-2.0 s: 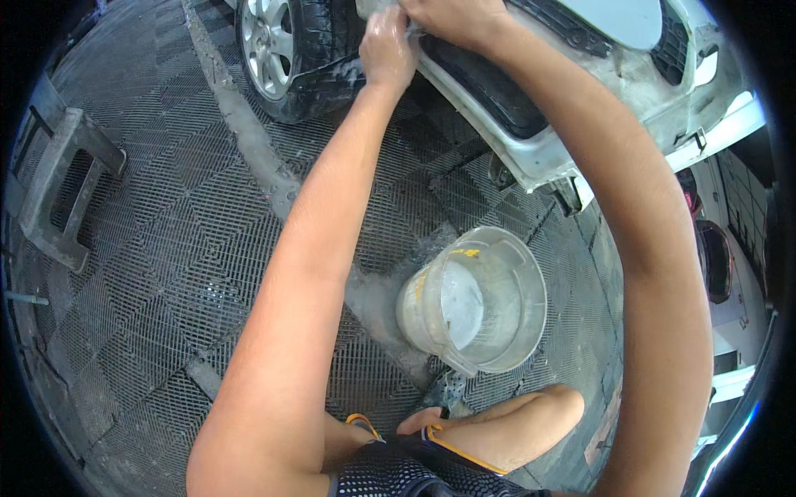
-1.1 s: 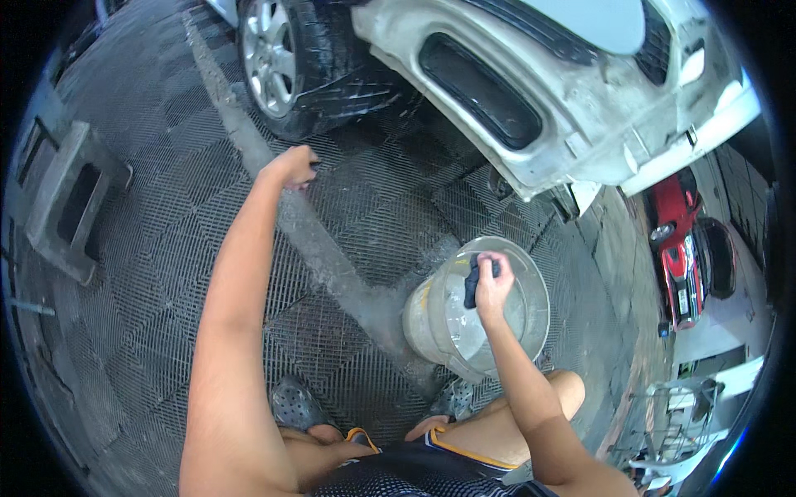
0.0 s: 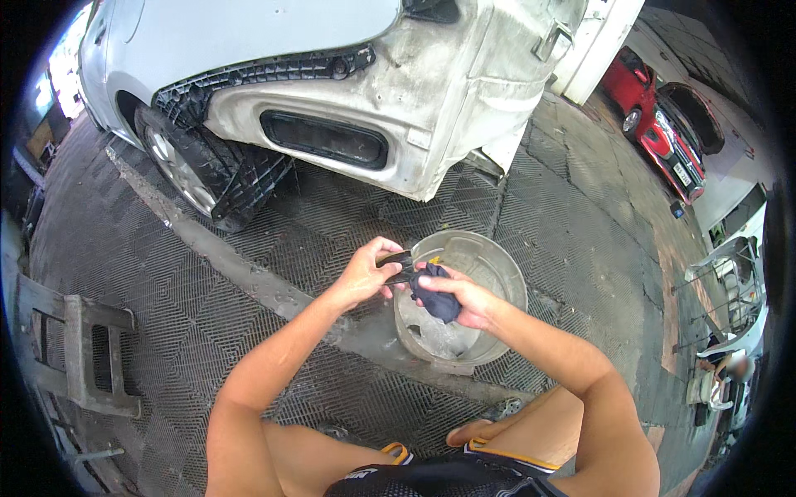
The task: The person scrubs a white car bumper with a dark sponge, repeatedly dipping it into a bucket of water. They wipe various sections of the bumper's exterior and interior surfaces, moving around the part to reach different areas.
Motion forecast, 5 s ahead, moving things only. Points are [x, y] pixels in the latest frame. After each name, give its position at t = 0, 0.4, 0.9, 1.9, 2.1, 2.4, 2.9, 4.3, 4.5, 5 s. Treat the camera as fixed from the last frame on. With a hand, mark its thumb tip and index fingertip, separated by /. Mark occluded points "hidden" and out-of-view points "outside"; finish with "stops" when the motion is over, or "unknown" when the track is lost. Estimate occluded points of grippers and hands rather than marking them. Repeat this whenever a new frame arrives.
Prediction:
dark navy cloth (sponge rag): [437, 293] [409, 246] outside [452, 7] [450, 8] [447, 6] [398, 39] hidden hidden hidden
black sandpaper piece: [396, 265] [387, 213] [367, 100] [339, 99] [333, 98] hidden hidden hidden hidden [393, 59]
left hand: [400, 265]/[402, 255] [410, 242]/[411, 231] [394, 139]/[369, 94] [378, 120]/[368, 85] [342, 124]/[329, 94] [376, 112]/[377, 72] [388, 95]/[383, 51] [362, 133]/[340, 92] [356, 127]/[329, 92] [396, 112]/[393, 61]
right hand: [423, 275]/[415, 271] [398, 262]/[400, 239] [417, 5]/outside outside [415, 1]/outside [421, 0]/outside [401, 37]/[394, 16] [348, 53]/[356, 25] [342, 50]/[350, 24] [327, 31]/[335, 7]

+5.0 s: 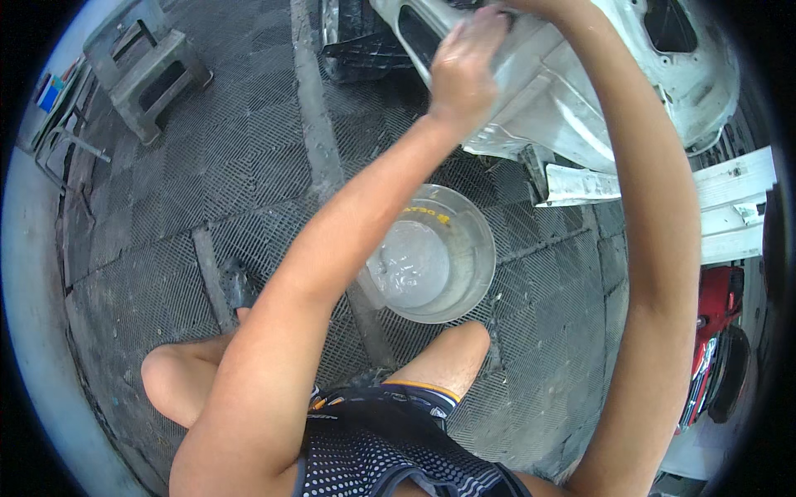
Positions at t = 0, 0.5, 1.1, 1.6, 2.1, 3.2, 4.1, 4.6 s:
dark navy cloth (sponge rag): hidden [479, 208] [449, 221] [430, 229] [410, 253] [432, 277] [439, 280] [444, 282]
black sandpaper piece: [506, 21] [452, 147] [412, 233] hidden hidden hidden hidden [587, 77]
left hand: [486, 56]/[504, 22] [412, 241]/[433, 224] [398, 239]/[416, 229] [387, 234]/[394, 227] [388, 239]/[387, 236] outside outside [561, 106]/[579, 80]
right hand: outside [461, 196]/[464, 196] [402, 256]/[412, 247] [442, 215]/[434, 212] [413, 223]/[409, 229] [430, 270]/[438, 259] unknown

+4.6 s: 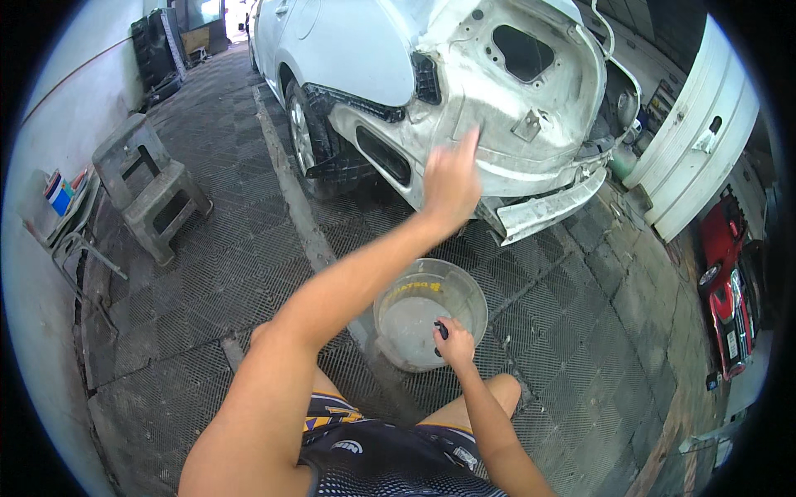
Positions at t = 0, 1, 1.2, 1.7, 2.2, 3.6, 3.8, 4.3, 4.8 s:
dark navy cloth (sponge rag): [442, 333] [409, 332] [423, 306] [451, 314] [442, 316] [445, 320] [437, 315] stops
black sandpaper piece: [476, 130] hidden hidden hidden [522, 160] [500, 172] [508, 178] hidden hidden
left hand: [466, 160]/[472, 136] [384, 311]/[388, 302] [388, 317]/[391, 310] [451, 208]/[466, 198] [501, 187]/[523, 160] [472, 180]/[503, 179] [484, 194]/[509, 182] [497, 205]/[517, 184] [515, 198]/[535, 177]
right hand: [435, 330]/[439, 320] [397, 321]/[397, 325] [406, 293]/[409, 295] [445, 315]/[457, 309] [438, 319]/[449, 311] [439, 322]/[450, 314] [433, 321]/[443, 312] stops

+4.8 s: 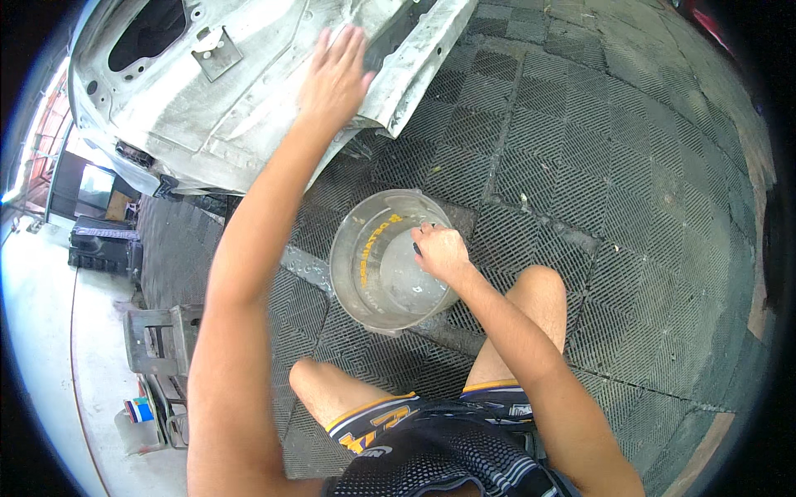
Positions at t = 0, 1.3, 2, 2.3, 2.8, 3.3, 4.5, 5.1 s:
dark navy cloth (sponge rag): [417, 248] [415, 255] [457, 263] [439, 255] [404, 240] [382, 202] [437, 187] [430, 190]
black sandpaper piece: hidden hidden [383, 268] [388, 260] [379, 262] [335, 202] [232, 158] [386, 274]
left hand: [363, 82]/[357, 42] [338, 92]/[361, 61] [376, 279]/[378, 267] [385, 275]/[385, 258] [377, 268]/[374, 255] [319, 204]/[326, 190] [228, 191]/[241, 159] [378, 280]/[381, 271]
right hand: [419, 256]/[423, 239] [416, 261]/[420, 244] [443, 265]/[449, 258] [439, 250]/[445, 235] [387, 226]/[389, 230] [367, 199]/[382, 196] [430, 194]/[444, 182] [429, 197]/[436, 186]

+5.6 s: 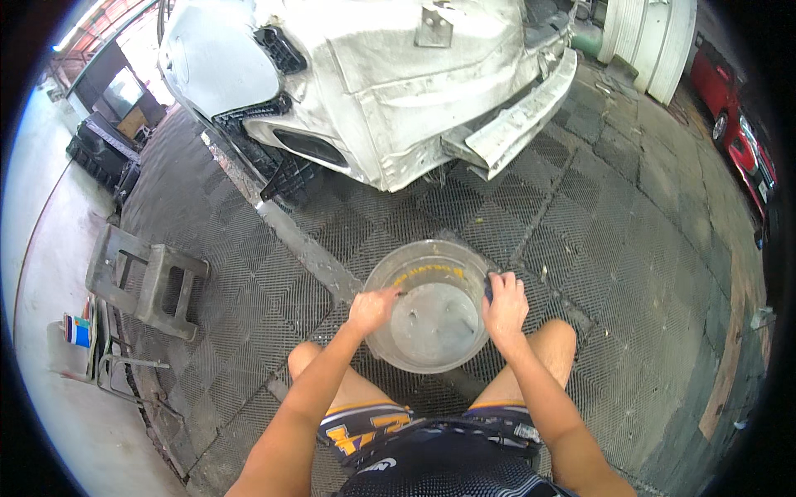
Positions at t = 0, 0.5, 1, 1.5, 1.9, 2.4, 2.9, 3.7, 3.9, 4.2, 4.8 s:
dark navy cloth (sponge rag): [489, 288] [446, 324] [432, 299] [463, 273] [485, 253] [484, 250] stops
black sandpaper piece: [399, 293] [405, 255] [412, 198] [422, 117] [362, 50] [348, 75] [387, 135] [464, 77] [426, 114] [470, 96] [488, 82]
left hand: [392, 298]/[397, 290] [394, 309]/[396, 302] [434, 306]/[433, 303] [394, 142]/[416, 119] [351, 92]/[376, 54] [331, 101]/[360, 75] [377, 147]/[387, 138] [449, 114]/[477, 92] [414, 150]/[433, 118] [455, 145]/[478, 113] [468, 119]/[492, 95]
right hand: [483, 297]/[491, 280] [423, 318]/[429, 312] [416, 288]/[431, 290] [475, 248]/[498, 243] [469, 249]/[492, 245] [468, 250]/[491, 247] [469, 250]/[491, 246] [465, 249]/[487, 247] stops

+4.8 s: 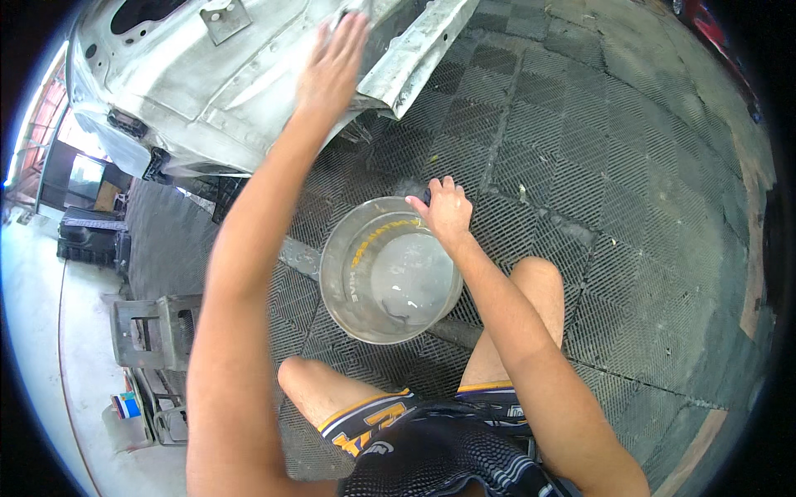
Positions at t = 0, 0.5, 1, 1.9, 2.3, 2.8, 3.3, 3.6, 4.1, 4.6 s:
dark navy cloth (sponge rag): [428, 195] [432, 195] [425, 200] [413, 299] [424, 297] [364, 190] outside [129, 15] hidden hidden
black sandpaper piece: [347, 19] [289, 70] [398, 113] [415, 247] [459, 256] [371, 177] [268, 95] [242, 71] [240, 72] [213, 83]
left hand: [344, 66]/[357, 30] [272, 102]/[293, 69] [398, 136]/[406, 111] [415, 296]/[415, 285] [423, 292]/[426, 284] [395, 214]/[381, 188] [149, 1]/outside [122, 27]/[133, 6] unknown
right hand: [411, 201]/[436, 191] [414, 200]/[438, 188] [415, 198]/[422, 188] [405, 258]/[416, 255] [449, 261]/[459, 263] [435, 237]/[409, 223] [235, 90]/[272, 102] [199, 59]/[254, 77] [197, 52]/[259, 79] [186, 75]/[239, 88]

